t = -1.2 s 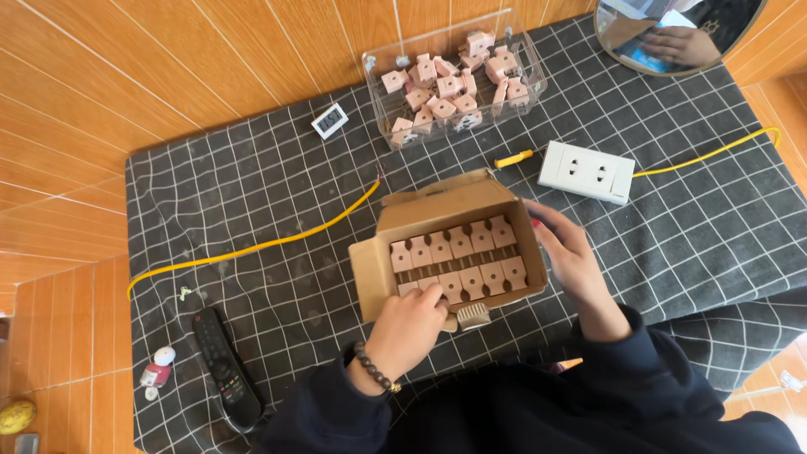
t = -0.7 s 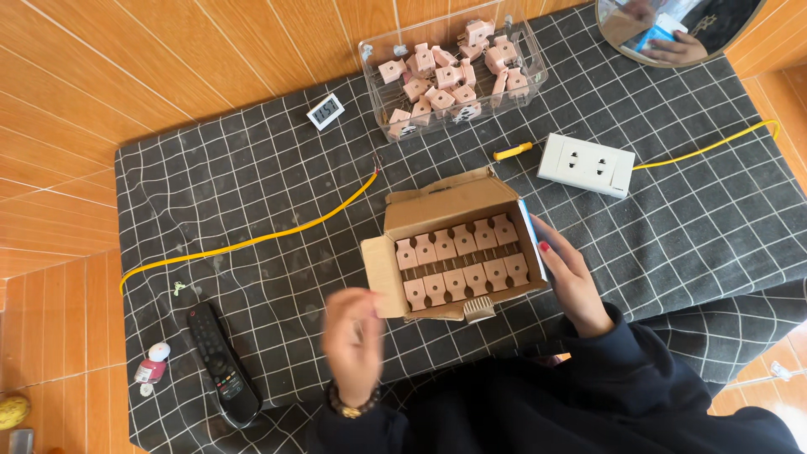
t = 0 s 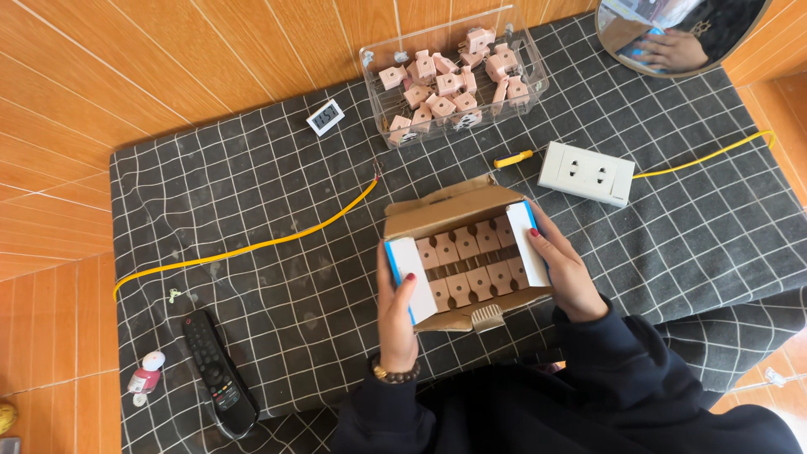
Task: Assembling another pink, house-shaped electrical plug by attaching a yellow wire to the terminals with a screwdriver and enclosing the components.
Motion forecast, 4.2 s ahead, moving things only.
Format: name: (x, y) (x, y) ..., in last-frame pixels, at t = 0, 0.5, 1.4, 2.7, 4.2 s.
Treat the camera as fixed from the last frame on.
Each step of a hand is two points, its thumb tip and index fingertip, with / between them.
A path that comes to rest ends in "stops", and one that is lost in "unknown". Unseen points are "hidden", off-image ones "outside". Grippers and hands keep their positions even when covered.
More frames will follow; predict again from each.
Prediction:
blue cardboard box of plugs: (465, 262) (440, 234) (443, 234) (439, 227) (439, 224)
left hand: (411, 273)/(378, 239) (399, 257)/(352, 214) (376, 244)/(377, 226) (448, 282)/(438, 278) (445, 271)/(434, 265)
right hand: (537, 233)/(528, 203) (495, 210)/(493, 168) (504, 201)/(491, 177) (469, 274)/(473, 262) (462, 263)/(468, 257)

